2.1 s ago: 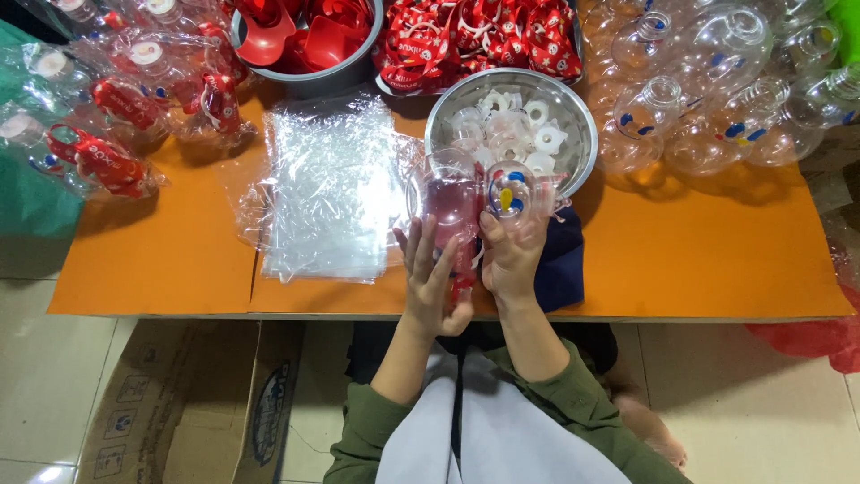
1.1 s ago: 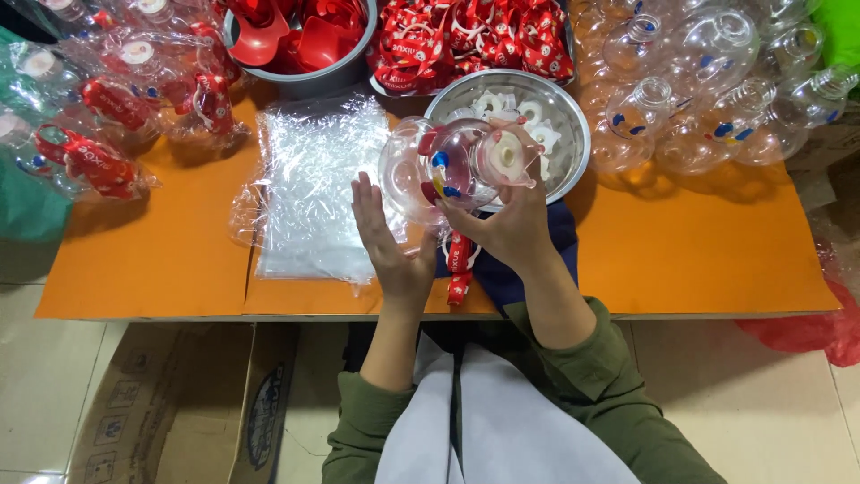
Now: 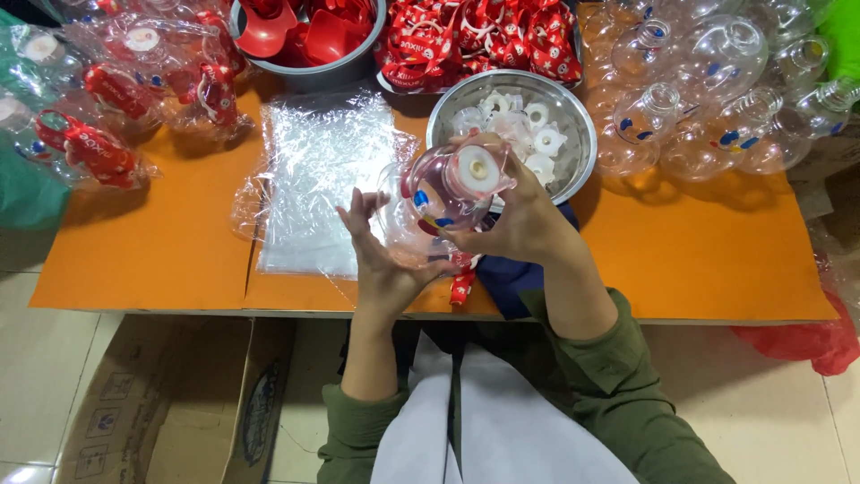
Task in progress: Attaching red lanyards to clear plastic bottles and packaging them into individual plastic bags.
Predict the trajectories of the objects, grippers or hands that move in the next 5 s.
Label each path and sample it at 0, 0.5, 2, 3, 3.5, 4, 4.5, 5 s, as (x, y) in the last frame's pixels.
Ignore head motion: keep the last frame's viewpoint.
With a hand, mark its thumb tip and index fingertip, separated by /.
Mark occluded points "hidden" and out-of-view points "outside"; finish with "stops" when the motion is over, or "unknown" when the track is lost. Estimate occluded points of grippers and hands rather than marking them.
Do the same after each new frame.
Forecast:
clear bottle with red band and crown cap: (441, 196) (451, 172) (461, 212) (433, 206) (395, 208) (389, 206) (386, 206) (399, 208)
clear plastic bag: (410, 231) (414, 228) (414, 234) (410, 236) (394, 235) (391, 238) (391, 238) (400, 239)
left hand: (459, 262)/(351, 191) (426, 238)/(358, 188) (381, 235)/(374, 195) (460, 236)/(391, 190) (429, 235)/(344, 187) (423, 240)/(338, 186) (423, 239)/(340, 185) (438, 247)/(359, 191)
right hand: (442, 224)/(455, 156) (447, 211)/(475, 123) (444, 244)/(493, 183) (411, 251)/(474, 178) (453, 215)/(448, 184) (424, 218)/(434, 215) (429, 230)/(429, 223) (443, 218)/(440, 223)

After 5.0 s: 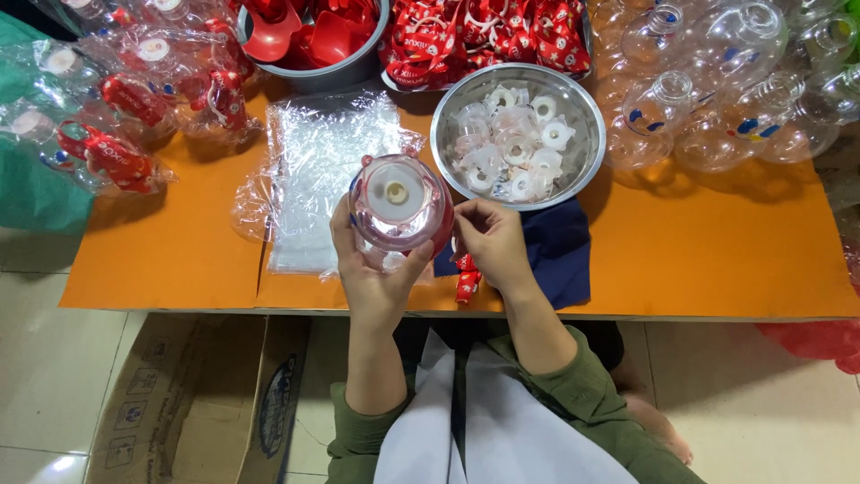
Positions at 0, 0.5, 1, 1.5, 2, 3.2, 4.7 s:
clear bottle with red band and crown cap: (399, 206) (383, 207) (366, 202) (360, 201) (382, 203) (410, 192) (434, 176)
clear plastic bag: (403, 237) (406, 236) (394, 234) (389, 236) (402, 235) (409, 225) (418, 217)
left hand: (439, 244)/(360, 189) (424, 236)/(357, 195) (401, 229)/(331, 195) (394, 227)/(322, 192) (413, 234)/(346, 190) (433, 230)/(370, 192) (441, 263)/(360, 184)
right hand: (447, 214)/(444, 219) (459, 204)/(457, 209) (450, 218)/(436, 215) (442, 235)/(432, 237) (443, 222)/(446, 225) (444, 187)/(446, 204) (413, 202)/(456, 130)

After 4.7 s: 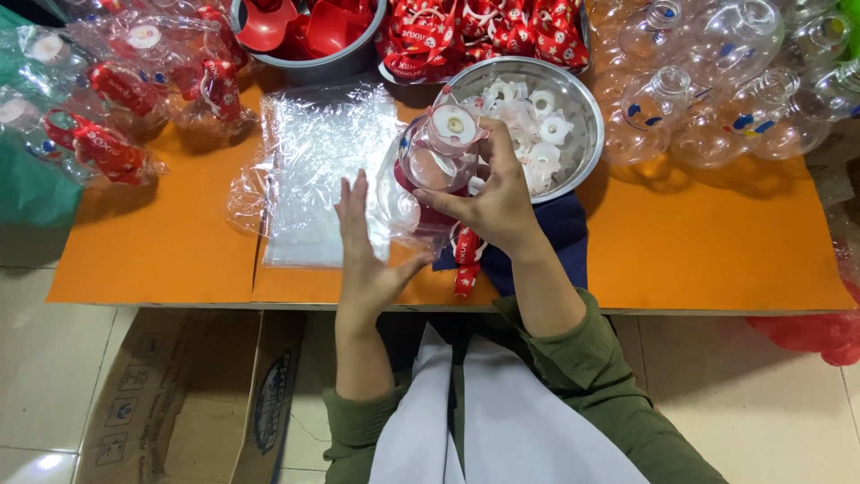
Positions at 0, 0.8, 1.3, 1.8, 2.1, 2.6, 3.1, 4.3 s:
clear bottle with red band and crown cap: (435, 168) (425, 187) (453, 161) (445, 186) (430, 187) (418, 194) stops
clear plastic bag: (419, 210) (415, 216) (423, 189) (419, 211) (407, 208) (402, 209) stops
left hand: (441, 256)/(360, 176) (420, 235)/(383, 187) (385, 257)/(347, 254) (365, 220)/(416, 207) (356, 205)/(406, 193) (359, 210)/(408, 205) (354, 201)/(400, 196) (353, 204)/(406, 202)
right hand: (414, 194)/(459, 121) (404, 220)/(438, 143) (433, 187)/(481, 109) (436, 216)/(491, 132) (428, 223)/(474, 145) (408, 230)/(442, 155) (395, 233)/(437, 165) (408, 235)/(444, 156)

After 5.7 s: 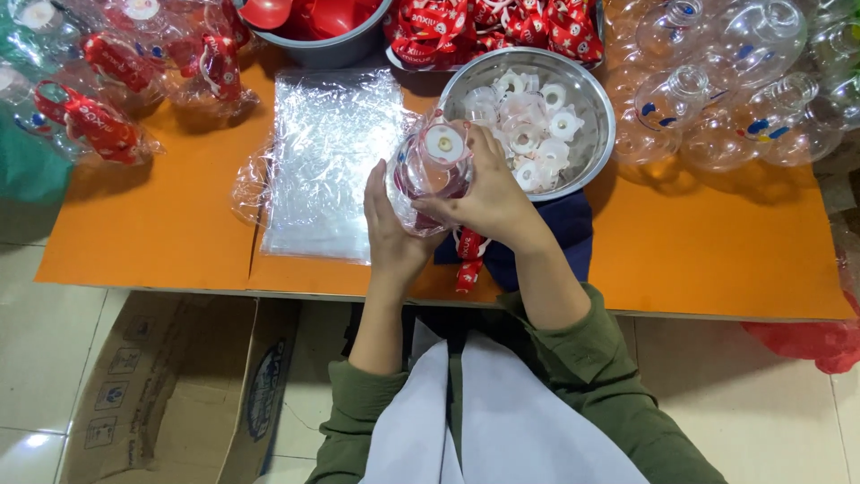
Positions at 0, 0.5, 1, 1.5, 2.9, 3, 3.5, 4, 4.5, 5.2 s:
clear bottle with red band and crown cap: (431, 172) (404, 180) (401, 189) (385, 201) (384, 187) (384, 187) (384, 200) (344, 198) (300, 209) (370, 207)
clear plastic bag: (423, 191) (408, 198) (407, 194) (398, 200) (392, 191) (392, 191) (389, 201) (343, 194) (299, 199) (352, 201)
left hand: (452, 227)/(381, 163) (438, 228)/(367, 164) (438, 235)/(369, 170) (418, 274)/(381, 191) (389, 221)/(347, 159) (388, 219)/(346, 155) (376, 223)/(354, 162) (321, 217)/(312, 164) (242, 226)/(269, 167) (329, 243)/(331, 188)
right hand: (414, 209)/(447, 130) (446, 160)/(444, 128) (455, 135)/(456, 141) (441, 239)/(435, 137) (414, 243)/(422, 145) (412, 240)/(418, 143) (419, 173)/(417, 156) (454, 167)/(445, 143) (443, 192)/(443, 196) (419, 207)/(412, 174)

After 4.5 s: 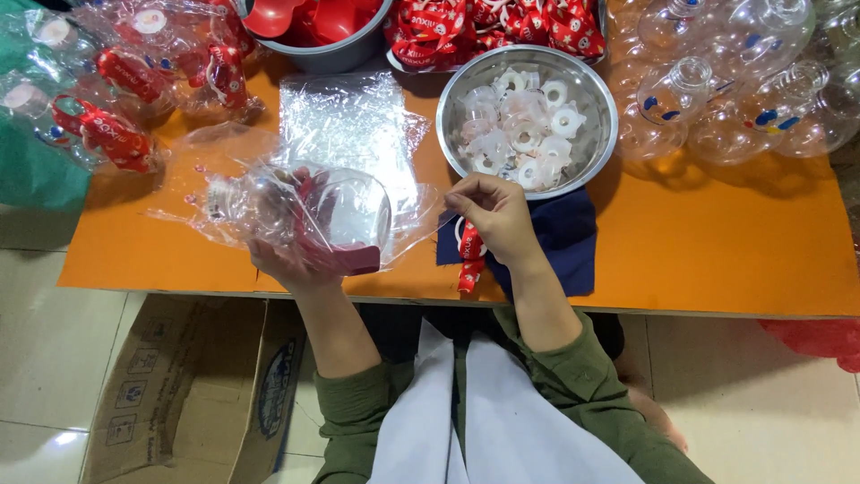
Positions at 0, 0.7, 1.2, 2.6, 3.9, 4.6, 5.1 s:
clear bottle with red band and crown cap: (302, 215) (370, 212) (383, 214) (406, 221) stops
clear plastic bag: (302, 206) (352, 207) (381, 214) (401, 198) (427, 203) stops
red lanyard with white ring: (472, 250) (472, 250) (472, 250) (472, 250) (467, 248) (484, 255) (501, 265)
left hand: (248, 233)/(274, 175) (331, 248)/(334, 193) (342, 198)/(336, 171) (337, 212)/(339, 175) (356, 244)/(350, 211) (380, 232)/(359, 209) (503, 292)/(488, 249)
right hand: (443, 195)/(444, 199) (417, 211)/(411, 179) (414, 193)/(410, 179) (440, 109)/(440, 113) (458, 246)/(478, 224) (485, 236)/(492, 214) (511, 249)/(538, 217)

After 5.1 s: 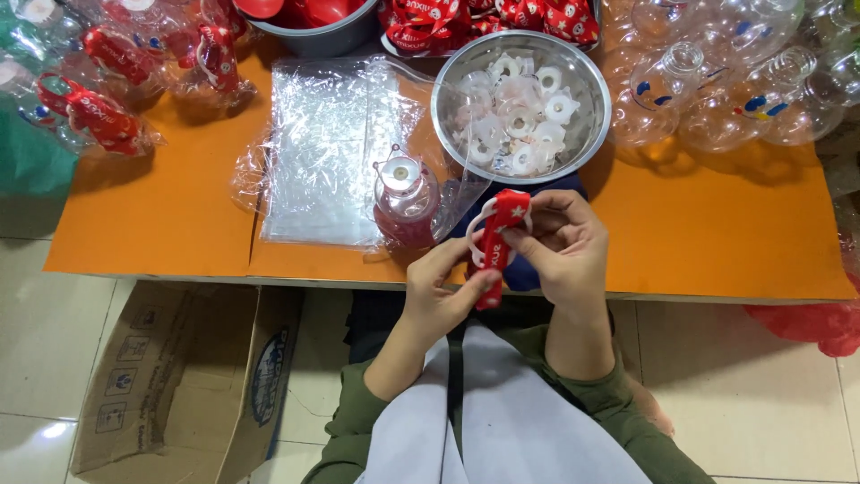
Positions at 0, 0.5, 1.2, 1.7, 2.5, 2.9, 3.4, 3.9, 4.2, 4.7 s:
clear bottle with red band and crown cap: (406, 199) (406, 199) (406, 199) (406, 199) (406, 199) (406, 199) (406, 199) (395, 202) (407, 207) (421, 207)
clear plastic bag: (425, 186) (425, 186) (425, 186) (425, 186) (417, 187) (417, 188) (412, 192) (405, 185) (402, 191) (416, 199)
red lanyard with white ring: (497, 242) (462, 257) (476, 264) (484, 167) (424, 155) (442, 164) (434, 172) (405, 133) (355, 156) (358, 179)
left hand: (498, 274)/(483, 232) (420, 241)/(442, 216) (483, 279)/(476, 218) (433, 200)/(342, 150) (356, 187)/(377, 182) (345, 189)/(375, 186) (334, 190)/(359, 183) (359, 215)/(362, 192) (445, 242)/(448, 223) (376, 221)/(361, 207)
right hand: (506, 232)/(533, 200) (471, 259)/(464, 272) (494, 269)/(481, 222) (539, 144)/(546, 110) (463, 132)/(440, 137) (458, 139)/(446, 155) (452, 145)/(439, 158) (393, 300)/(406, 207) (406, 247)/(428, 174) (482, 167)/(459, 163)

